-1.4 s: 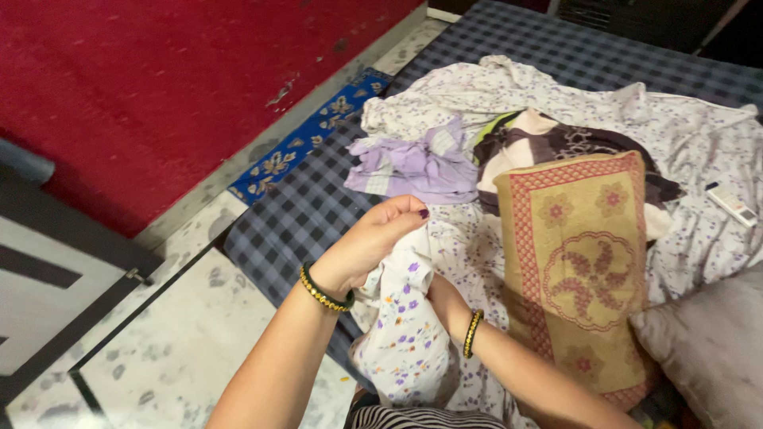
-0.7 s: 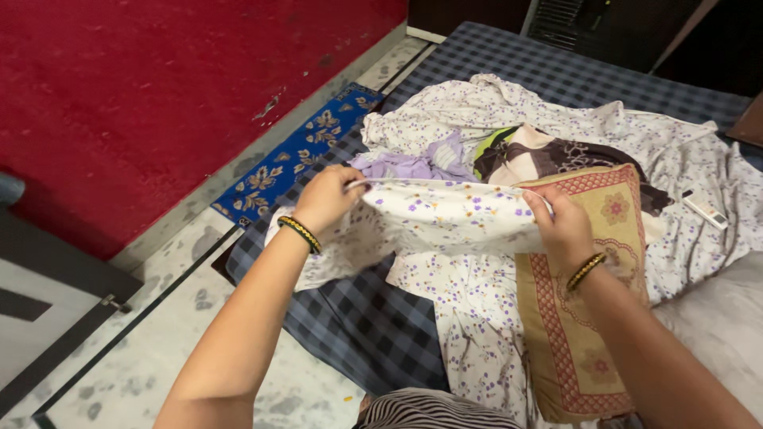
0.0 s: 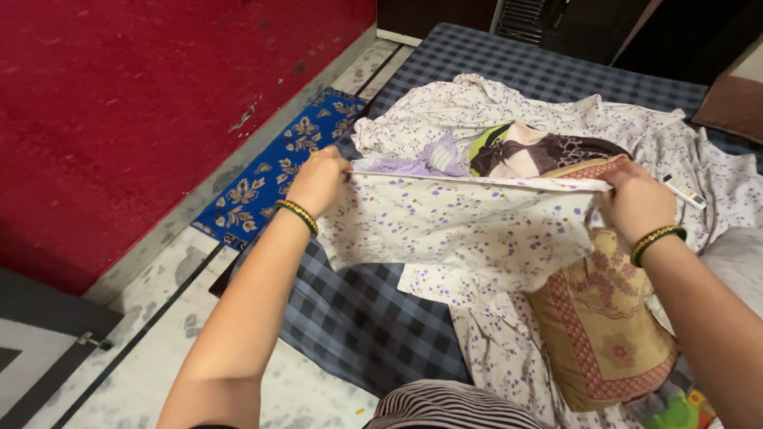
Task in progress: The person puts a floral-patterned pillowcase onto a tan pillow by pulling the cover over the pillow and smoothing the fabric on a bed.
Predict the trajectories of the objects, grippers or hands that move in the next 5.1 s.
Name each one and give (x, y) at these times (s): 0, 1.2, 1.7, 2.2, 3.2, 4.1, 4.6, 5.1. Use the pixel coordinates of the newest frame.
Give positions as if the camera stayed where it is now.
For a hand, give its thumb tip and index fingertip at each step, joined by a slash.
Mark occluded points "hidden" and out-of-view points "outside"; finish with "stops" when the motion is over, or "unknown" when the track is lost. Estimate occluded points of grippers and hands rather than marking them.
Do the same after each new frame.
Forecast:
white floral pillowcase: (459, 224) (409, 235) (353, 264) (380, 265) (360, 249) (360, 249) (369, 248) (372, 243)
tan pillow with red pattern: (598, 286) (598, 286) (598, 286) (598, 286) (598, 286) (601, 263) (556, 274) (526, 323)
left hand: (343, 173)/(351, 169) (271, 169)/(272, 170) (216, 107)/(221, 106) (347, 174)/(330, 148) (462, 219)/(447, 209) (447, 261)/(430, 256) (401, 320)/(383, 325) (432, 311)/(431, 309)
right hand: (601, 192)/(601, 187) (574, 223)/(571, 225) (475, 278)/(470, 270) (478, 266)/(473, 249) (589, 232)/(604, 203) (621, 232)/(621, 227) (576, 228)/(562, 221) (497, 278)/(470, 241)

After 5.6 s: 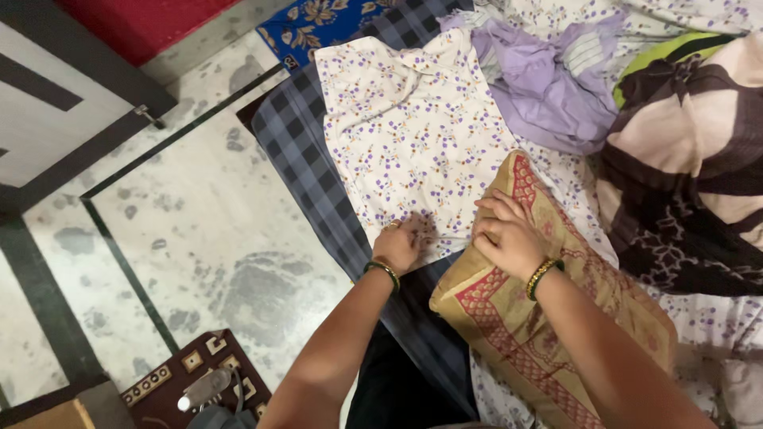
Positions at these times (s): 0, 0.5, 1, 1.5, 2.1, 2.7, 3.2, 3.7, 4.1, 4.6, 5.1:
white floral pillowcase: (411, 143) (405, 142) (409, 136) (408, 140) (416, 132) (411, 133) (414, 130) (403, 128) (405, 113) (424, 104) (430, 133)
tan pillow with red pattern: (551, 304) (543, 307) (547, 315) (558, 314) (544, 317) (532, 314) (549, 310) (546, 309) (581, 277) (582, 279) (561, 290)
left hand: (423, 245)/(420, 235) (409, 237)/(409, 223) (413, 201)/(423, 184) (407, 225)/(421, 207) (420, 253)/(433, 222) (402, 257)/(418, 230) (405, 241)/(400, 242) (391, 223)/(378, 218) (411, 207)/(411, 196) (467, 207)/(462, 190) (449, 254)/(450, 231)
right hand: (476, 238)/(476, 235) (465, 258)/(477, 210) (441, 283)/(429, 254) (470, 217)/(472, 202) (488, 216)/(502, 205) (545, 216)/(545, 228) (565, 211)/(574, 228) (436, 293)/(421, 263) (481, 246)/(464, 213) (476, 235)/(471, 207) (461, 259)/(465, 231)

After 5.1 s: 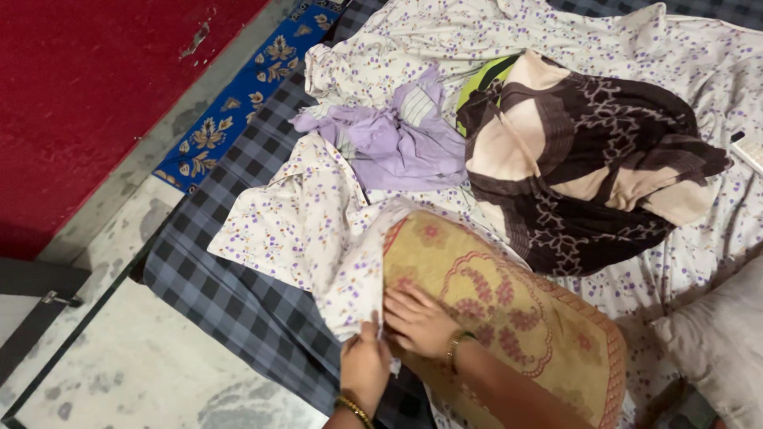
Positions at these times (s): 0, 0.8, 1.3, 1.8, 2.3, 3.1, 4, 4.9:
white floral pillowcase: (312, 232) (318, 232) (310, 223) (311, 230) (356, 255) (356, 245) (407, 222) (357, 235)
tan pillow with red pattern: (501, 319) (486, 311) (475, 319) (496, 343) (517, 358) (488, 317) (466, 324) (395, 337)
left hand: (381, 337)/(373, 314) (403, 300)/(404, 290) (388, 258)/(389, 235) (387, 225)/(388, 213) (477, 311)/(477, 304) (373, 329)/(373, 326) (474, 320)/(472, 300) (336, 381)/(335, 364)
right hand: (396, 336)/(387, 306) (382, 314)/(376, 286) (444, 239)/(464, 237) (416, 314)/(435, 262) (446, 295)/(450, 299) (447, 363)/(441, 338) (429, 291)/(434, 248) (454, 328)/(460, 312)

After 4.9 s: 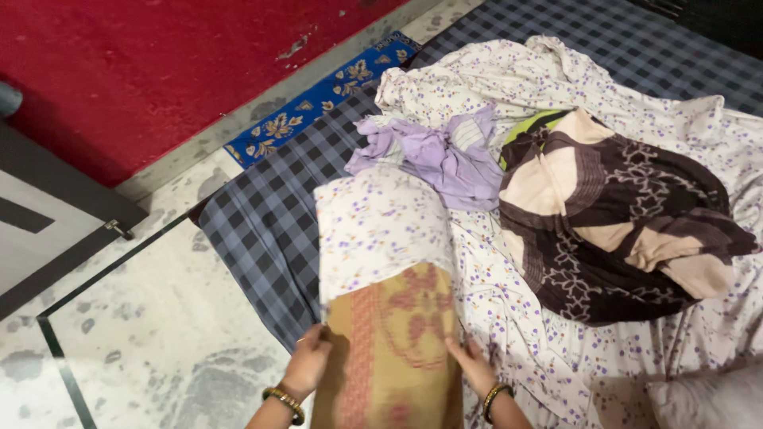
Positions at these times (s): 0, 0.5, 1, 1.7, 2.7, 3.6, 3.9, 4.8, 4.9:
white floral pillowcase: (384, 229) (367, 201) (282, 206) (288, 212) (337, 227) (302, 249) (316, 217) (312, 196) (317, 197)
tan pillow with red pattern: (391, 328) (370, 299) (334, 333) (333, 327) (371, 331) (328, 328) (353, 305) (358, 289) (358, 293)
left hand: (329, 345)/(332, 332) (316, 316)/(311, 297) (302, 286)/(309, 265) (320, 252)/(316, 235) (358, 305)/(357, 303) (288, 338)/(258, 336) (293, 319)/(286, 326) (350, 253)/(351, 231) (349, 258)/(348, 236)
right hand: (446, 337)/(457, 329) (405, 309)/(407, 300) (338, 340)/(329, 291) (326, 346)/(323, 297) (334, 292)/(334, 276) (359, 328)/(364, 325) (378, 288)/(380, 276) (369, 320)/(371, 292) (365, 317)/(369, 279)

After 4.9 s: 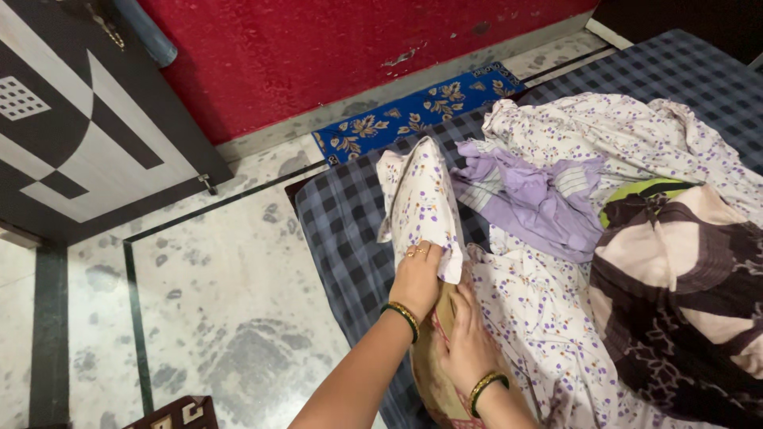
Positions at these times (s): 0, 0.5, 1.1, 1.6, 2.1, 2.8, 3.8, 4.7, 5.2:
white floral pillowcase: (421, 205) (409, 206) (408, 233) (391, 237) (343, 241) (452, 173) (459, 194) (457, 199) (463, 211)
tan pillow with red pattern: (441, 307) (435, 302) (430, 320) (433, 333) (385, 322) (456, 279) (446, 301) (442, 294) (446, 294)
left hand: (436, 271)/(441, 250) (444, 269)/(451, 261) (435, 340)/(459, 314) (414, 331)/(406, 289) (353, 336)/(312, 312) (408, 263)/(398, 246) (448, 258)/(457, 245) (446, 275)/(464, 256) (472, 312)/(482, 302)
right hand: (441, 333)/(456, 298) (425, 316)/(428, 280) (405, 294)/(412, 273) (474, 331)/(456, 308) (434, 334)/(436, 339) (461, 296)/(472, 279) (434, 323)/(458, 284) (425, 287)/(436, 263) (425, 274)/(432, 254)

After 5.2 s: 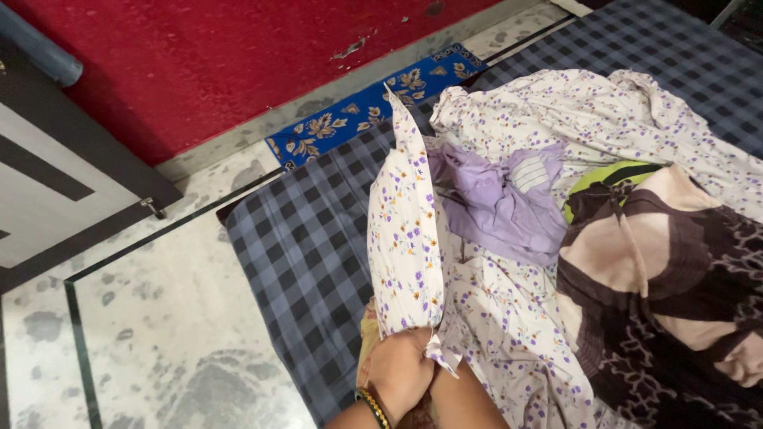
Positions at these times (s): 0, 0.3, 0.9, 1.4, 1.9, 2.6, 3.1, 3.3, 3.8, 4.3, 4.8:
white floral pillowcase: (408, 232) (401, 248) (352, 250) (341, 270) (343, 293) (379, 219) (382, 224) (382, 219) (393, 210) (389, 224) (376, 238)
tan pillow with red pattern: (405, 322) (400, 326) (359, 344) (342, 346) (342, 366) (388, 338) (397, 326) (396, 323) (399, 312) (400, 316) (388, 318)
left hand: (425, 356)/(437, 341) (400, 369)/(414, 335) (312, 369)/(311, 335) (347, 359)/(337, 312) (345, 405)/(359, 366) (368, 310)/(380, 283) (374, 315)/(370, 289) (365, 287)/(368, 270) (378, 287)/(375, 270) (388, 318)/(399, 288) (356, 344)/(361, 319)
right hand: (379, 302)/(387, 276) (377, 309)/(383, 285) (391, 365)/(418, 339) (396, 363)/(403, 366) (403, 373)/(412, 375) (386, 367)/(404, 346) (378, 392)/(393, 340) (368, 384)/(376, 328) (372, 330)/(384, 296) (376, 317)/(381, 285) (348, 301)/(354, 270)

